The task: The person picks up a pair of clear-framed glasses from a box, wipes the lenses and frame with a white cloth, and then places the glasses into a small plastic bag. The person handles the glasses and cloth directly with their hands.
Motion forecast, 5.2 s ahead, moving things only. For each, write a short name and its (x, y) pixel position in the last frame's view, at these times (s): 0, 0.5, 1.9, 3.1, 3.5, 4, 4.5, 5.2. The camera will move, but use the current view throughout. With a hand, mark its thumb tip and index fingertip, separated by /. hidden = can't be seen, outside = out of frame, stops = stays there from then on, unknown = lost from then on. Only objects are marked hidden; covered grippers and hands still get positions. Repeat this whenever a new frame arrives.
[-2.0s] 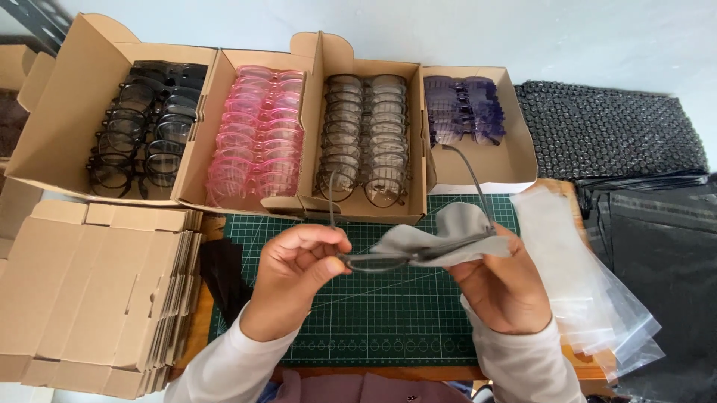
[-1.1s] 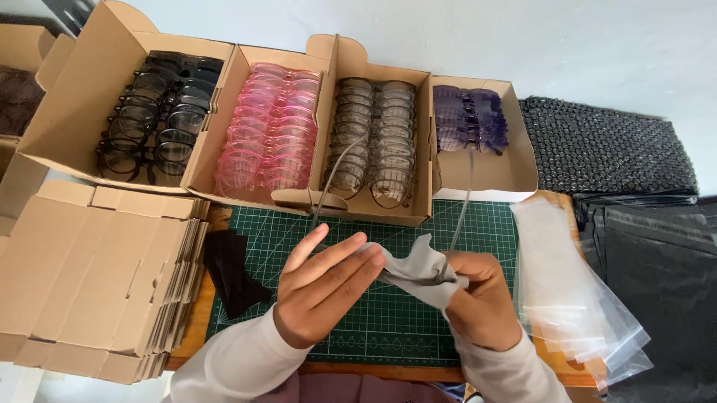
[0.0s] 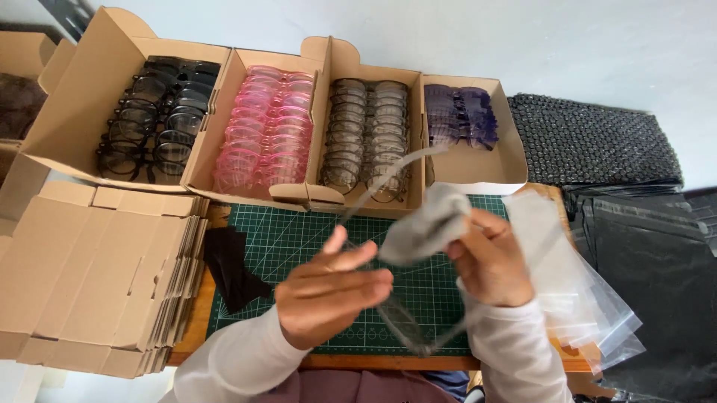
clear gray-framed glasses: (381, 300) (409, 329) (400, 311) (367, 238) (383, 225) (351, 187) (371, 190) (386, 197)
white cleaning cloth: (427, 226) (374, 246) (380, 242) (419, 226) (442, 207) (432, 246) (389, 261) (389, 261)
left hand: (385, 297)/(382, 290) (406, 318)/(417, 318) (396, 303)/(405, 300) (369, 258)/(353, 217) (351, 232)/(349, 198) (305, 190)/(308, 175) (322, 199)/(321, 193) (333, 195)/(336, 175)
right hand: (459, 229)/(450, 213) (396, 245)/(392, 255) (401, 237)/(409, 268) (432, 223)/(427, 249) (454, 212)/(459, 236) (418, 245)/(426, 224) (426, 207)/(444, 174) (460, 207)/(446, 195)

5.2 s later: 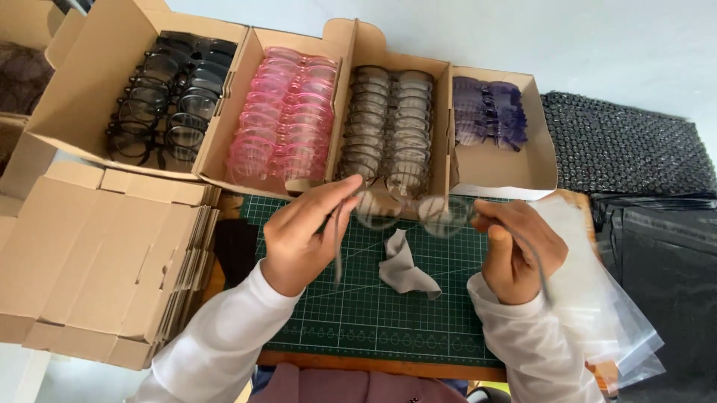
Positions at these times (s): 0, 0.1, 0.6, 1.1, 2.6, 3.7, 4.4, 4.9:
clear gray-framed glasses: (410, 207) (410, 226) (416, 247) (416, 231) (409, 189) (419, 173) (415, 248) (435, 233)
left hand: (353, 202)/(359, 182) (356, 204)/(347, 174) (353, 210)/(360, 177) (343, 197)/(353, 169) (346, 207)/(345, 232) (411, 265)/(412, 257) (297, 176)/(358, 155) (327, 197)/(374, 188)
right hand: (493, 224)/(474, 207) (500, 212)/(481, 219) (482, 198)/(465, 209) (484, 197)/(465, 206) (491, 222)/(486, 210) (414, 286)/(419, 270) (541, 228)/(525, 225) (516, 198)/(495, 194)

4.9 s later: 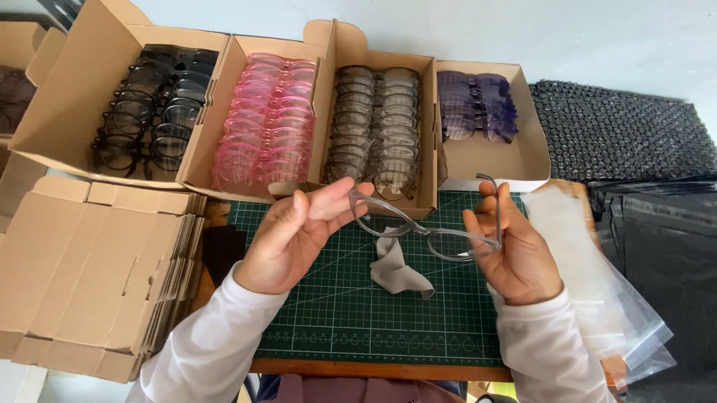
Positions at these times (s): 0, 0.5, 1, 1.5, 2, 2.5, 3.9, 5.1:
clear gray-framed glasses: (421, 229) (416, 262) (416, 246) (426, 256) (425, 261) (454, 283) (579, 293) (424, 266)
small clear plastic bag: hidden hidden hidden hidden hidden hidden (540, 276) (370, 260)
left hand: (302, 197)/(350, 185) (366, 228)/(362, 175) (364, 224)/(357, 183) (367, 232)/(358, 190) (382, 247)/(397, 220) (415, 289)/(452, 282) (513, 233)/(546, 232) (358, 255)/(381, 239)
right hand: (507, 190)/(485, 187) (511, 192)/(495, 175) (511, 218)/(514, 215) (403, 271)/(461, 219) (412, 256)/(422, 263) (442, 281)/(445, 294) (571, 299)/(594, 291) (449, 280)/(464, 255)

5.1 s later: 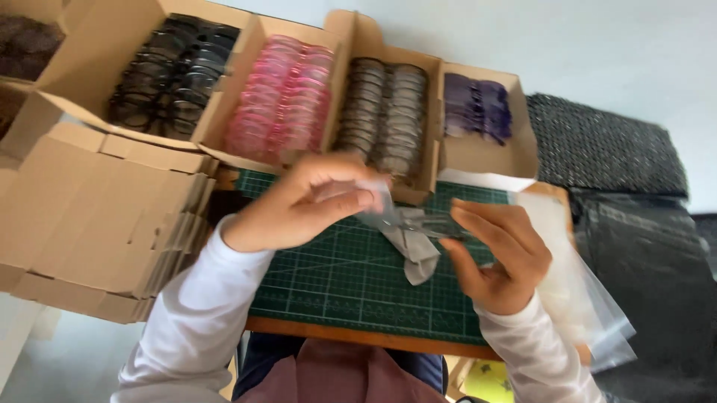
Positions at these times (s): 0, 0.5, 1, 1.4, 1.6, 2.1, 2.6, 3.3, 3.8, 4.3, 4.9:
clear gray-framed glasses: (421, 223) (403, 211) (396, 220) (394, 221) (391, 231) (413, 215) (381, 235) (370, 255) (376, 252) (384, 271) (456, 264)
white cleaning cloth: (416, 251) (416, 251) (416, 251) (416, 251) (416, 251) (416, 251) (416, 251) (416, 251) (416, 251) (412, 225) (337, 217)
small clear plastic bag: (379, 204) (344, 257) (336, 263) (339, 259) (361, 255) (348, 244) (356, 255) (369, 253) (374, 252) (384, 270) (456, 260)
left hand: (368, 200)/(391, 184) (370, 219)/(377, 215) (374, 232)/(382, 207) (378, 240)/(383, 206) (386, 251)/(391, 217) (390, 234)/(398, 207) (394, 240)/(403, 214) (390, 215)/(395, 211) (388, 214)/(384, 186) (392, 209)/(405, 206) (326, 237)/(343, 225)
right hand: (442, 237)/(458, 214) (420, 214)/(423, 197) (417, 226)/(420, 214) (408, 226)/(408, 214) (396, 240)/(401, 225) (465, 207)/(472, 196) (416, 229)/(420, 211) (410, 234)/(415, 217) (383, 250)/(395, 212) (415, 251)/(413, 250) (482, 234)/(471, 235)

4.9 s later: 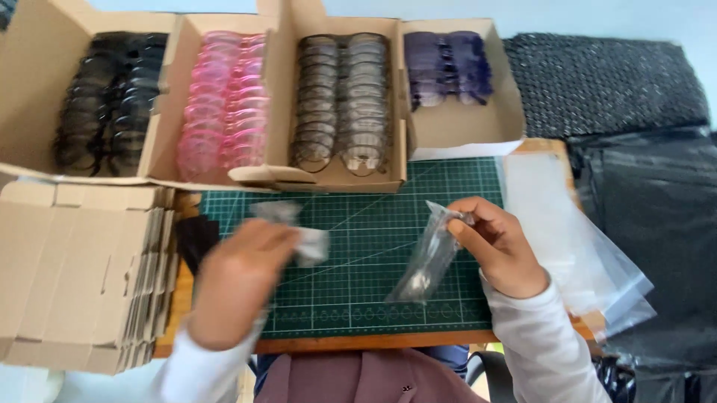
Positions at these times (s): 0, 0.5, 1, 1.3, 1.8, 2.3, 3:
clear gray-framed glasses: (429, 260) (474, 263) (513, 262) (505, 259) (509, 261) (504, 271) (396, 267)
white cleaning cloth: (291, 233) (349, 248) stops
small clear plastic bag: (429, 255) (474, 261) (514, 261) (505, 258) (509, 260) (504, 270) (396, 267)
black bubble wrap sheet: (605, 86) (605, 86) (605, 86) (605, 86) (592, 87) (526, 112) (364, 172)
left hand: (289, 253)/(303, 238) (320, 219)/(321, 178) (546, 148)/(545, 141) (546, 129)/(535, 125) (532, 110)/(543, 119) unknown
right hand: (452, 223)/(442, 224) (517, 232)/(507, 226) (580, 237)/(563, 231) (568, 234)/(550, 229) (566, 233)/(549, 231) (561, 238)/(542, 233) (445, 245)/(445, 244)

